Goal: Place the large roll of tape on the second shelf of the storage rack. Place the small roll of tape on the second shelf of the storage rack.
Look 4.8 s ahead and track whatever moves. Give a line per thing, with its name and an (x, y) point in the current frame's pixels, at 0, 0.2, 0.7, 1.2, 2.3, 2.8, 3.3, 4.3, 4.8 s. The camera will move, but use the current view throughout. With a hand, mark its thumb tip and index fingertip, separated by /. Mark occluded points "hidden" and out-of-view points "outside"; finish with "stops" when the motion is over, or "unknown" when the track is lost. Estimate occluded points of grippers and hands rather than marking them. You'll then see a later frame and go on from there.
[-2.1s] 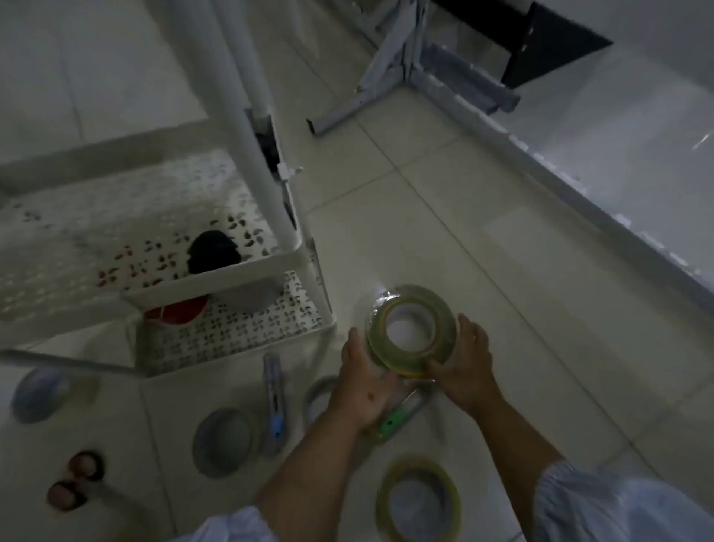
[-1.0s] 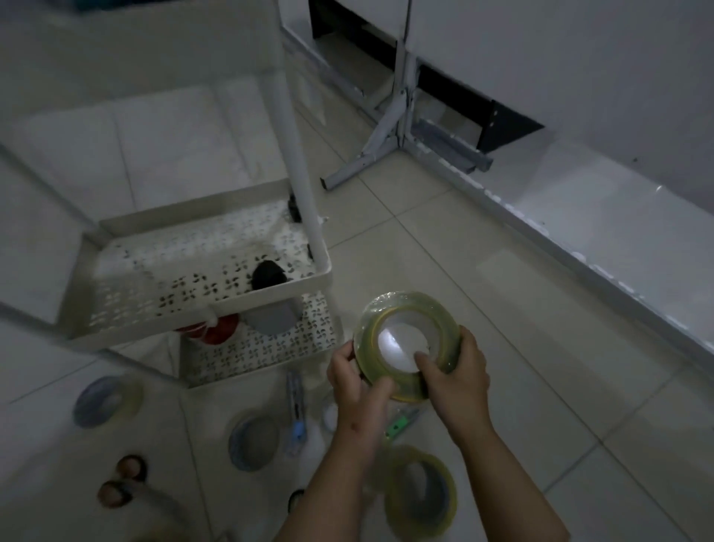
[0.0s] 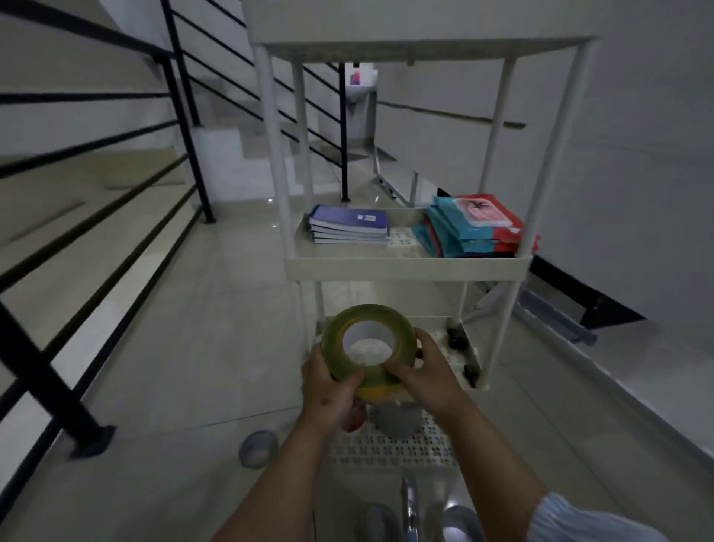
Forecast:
large yellow-green tape roll: (369, 350) (364, 345) (353, 340) (349, 337) stops
small clear tape roll: (377, 523) (377, 523) (377, 523) (377, 523) (377, 523) (377, 531) (381, 508) (408, 368) (404, 338)
left hand: (372, 367)/(343, 338) (365, 362)/(343, 342) (350, 354)/(319, 334) (343, 347)/(327, 330) (353, 465)/(354, 432) outside/(346, 514) (381, 519)/(360, 486) (408, 384)/(388, 350) (395, 342)/(383, 324)
right hand: (383, 356)/(395, 332) (379, 352)/(386, 328) (369, 346)/(370, 326) (361, 342)/(373, 329) (385, 430)/(386, 400) outside/(394, 501) (373, 530)/(387, 492) (402, 393)/(425, 353) (400, 353)/(408, 327)

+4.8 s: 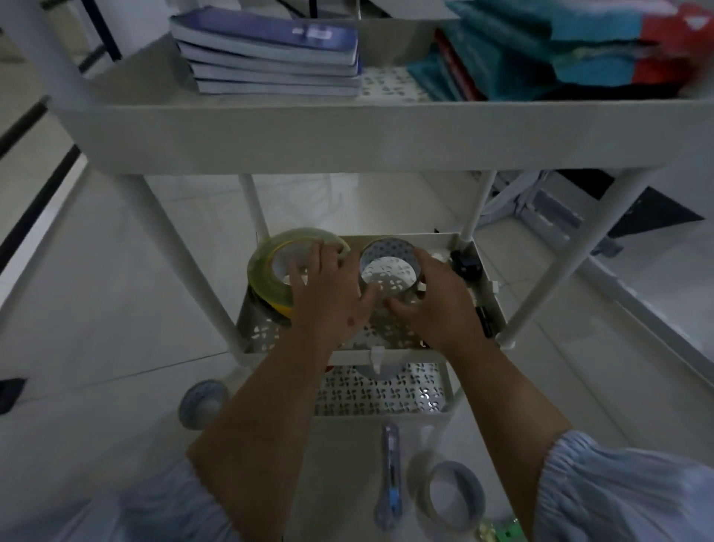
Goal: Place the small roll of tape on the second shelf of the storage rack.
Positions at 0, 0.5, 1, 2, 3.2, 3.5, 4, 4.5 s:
small clear tape roll: (389, 269) (382, 258) stops
small clear tape roll: (453, 495) (453, 495) (453, 495) (456, 497) (388, 308) stops
left hand: (375, 277)/(357, 248) (367, 275)/(354, 241) (380, 296)/(369, 272) (485, 535)/(436, 481) (381, 339)/(357, 271) (380, 339)/(355, 280) (383, 331)/(363, 286) (408, 336)/(394, 289)
right hand: (383, 294)/(395, 253) (380, 279)/(391, 244) (393, 306)/(400, 268) (443, 522)/(458, 469) (375, 329)/(402, 292) (375, 310)/(406, 283) (377, 330)/(427, 271) (440, 333)/(437, 299)

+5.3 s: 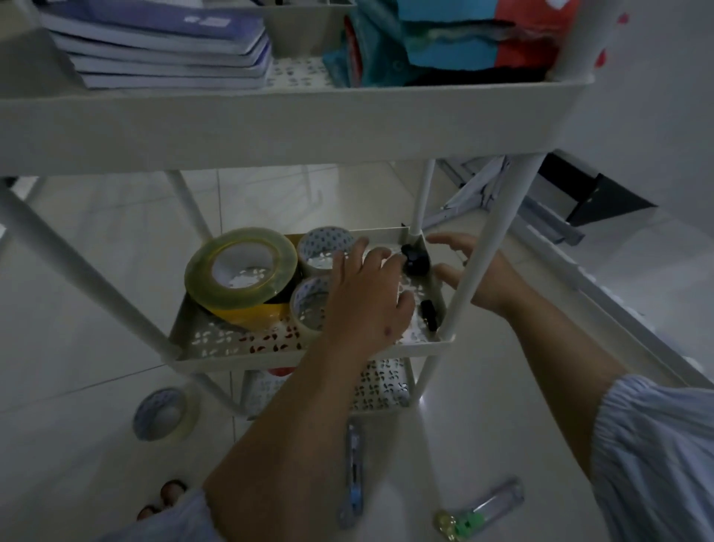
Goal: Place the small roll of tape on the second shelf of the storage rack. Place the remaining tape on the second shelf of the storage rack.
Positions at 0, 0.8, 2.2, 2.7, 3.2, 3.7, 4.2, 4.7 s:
yellowish packing tape roll: outside outside outside outside outside outside outside (451, 513)
black caster wheel: (415, 260) (420, 304) (406, 326) stops
left hand: (409, 283)/(403, 248) (409, 299)/(413, 285) (398, 317)/(411, 292) (375, 382)/(379, 339) (438, 512)/(439, 468) outside outside (419, 519)/(406, 442)
right hand: (433, 265)/(426, 234) (430, 284)/(415, 270) (453, 303)/(433, 287) (453, 362)/(458, 313) (465, 477)/(464, 427) outside outside (471, 485)/(470, 465)

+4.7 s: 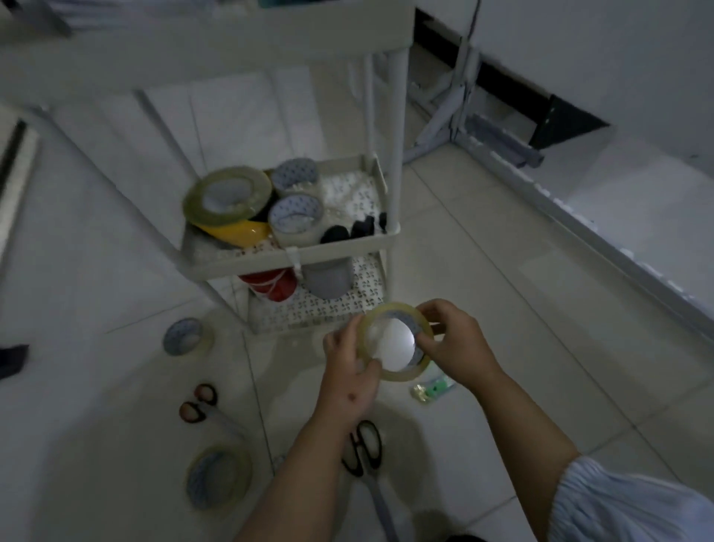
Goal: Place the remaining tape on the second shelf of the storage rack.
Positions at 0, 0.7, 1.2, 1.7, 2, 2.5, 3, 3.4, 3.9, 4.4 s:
yellowish packing tape roll: (395, 341) (284, 171) (336, 154) (344, 162) (338, 157) (334, 153) (336, 158) stops
left hand: (377, 355)/(366, 308) (330, 221)/(285, 159) (364, 182)/(319, 140) (359, 186)/(315, 138) (342, 183)/(316, 124) (341, 173)/(323, 116) (339, 178)/(321, 126) (302, 203)/(278, 166) (263, 397)/(248, 369) (231, 477)/(230, 454)
right hand: (414, 330)/(413, 318) (307, 185)/(311, 149) (343, 201)/(343, 160) (346, 202)/(341, 175) (348, 184)/(334, 170) (350, 162)/(340, 158) (340, 168)/(338, 166) (327, 198)/(325, 168) (306, 369)/(299, 336) (235, 476)/(244, 440)

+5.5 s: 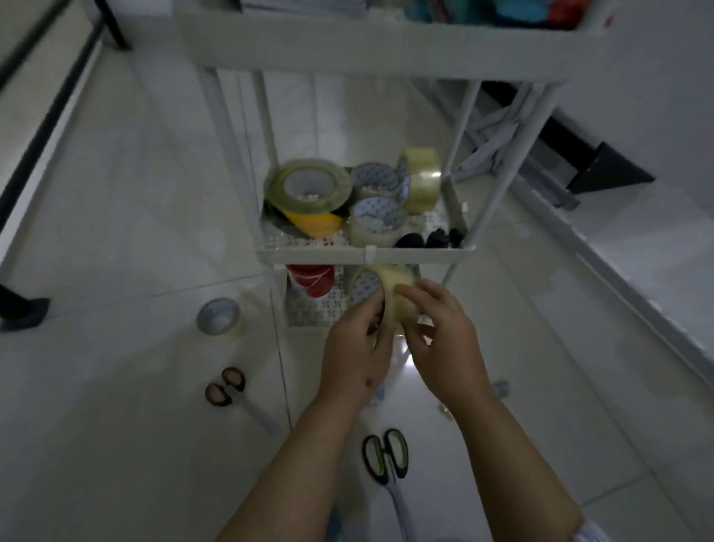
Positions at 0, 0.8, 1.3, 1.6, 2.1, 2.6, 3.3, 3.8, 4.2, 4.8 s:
pale yellowish packing tape roll: (382, 294) (482, 176) (466, 175) (461, 165) (447, 159) (450, 163) (452, 168) (448, 170) (449, 169) (451, 184)
left hand: (396, 315)/(396, 286) (457, 195)/(459, 165) (453, 200)/(453, 176) (445, 188)/(450, 160) (435, 173)/(436, 152) (414, 191)/(426, 153) (409, 201)/(431, 148) (404, 197)/(437, 147) (405, 197)/(429, 144) (389, 306)/(397, 288)
right hand: (406, 320)/(392, 287) (493, 222)/(500, 184) (463, 229)/(467, 200) unknown

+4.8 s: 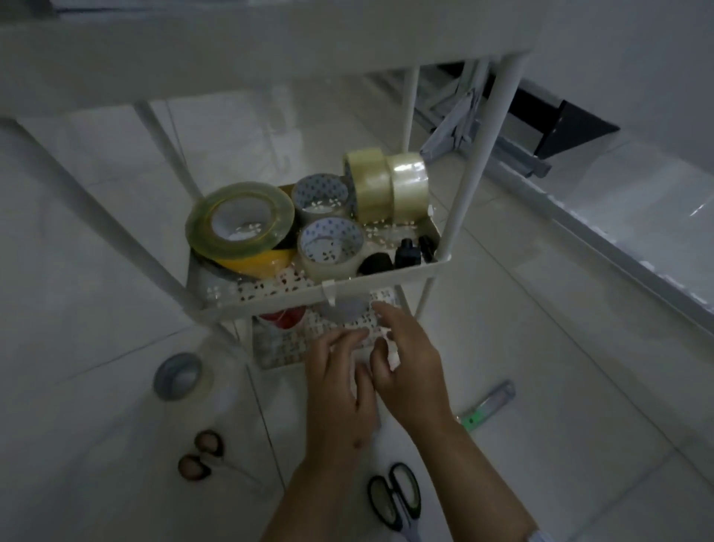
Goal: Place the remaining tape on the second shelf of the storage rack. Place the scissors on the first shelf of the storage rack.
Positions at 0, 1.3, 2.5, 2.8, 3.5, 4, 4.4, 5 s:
black and green scissors: (402, 512) (373, 449) outside (99, 17) outside hidden hidden hidden
left hand: (361, 356)/(367, 327) (369, 453)/(363, 442) outside outside (39, 239)/(22, 213) (204, 453)/(223, 486) (222, 504)/(221, 495) (236, 482)/(249, 474)
right hand: (381, 336)/(370, 300) (383, 468)/(378, 422) outside (145, 44)/(144, 40) outside (244, 456)/(235, 429) (263, 486)/(254, 476) (255, 485)/(249, 478)

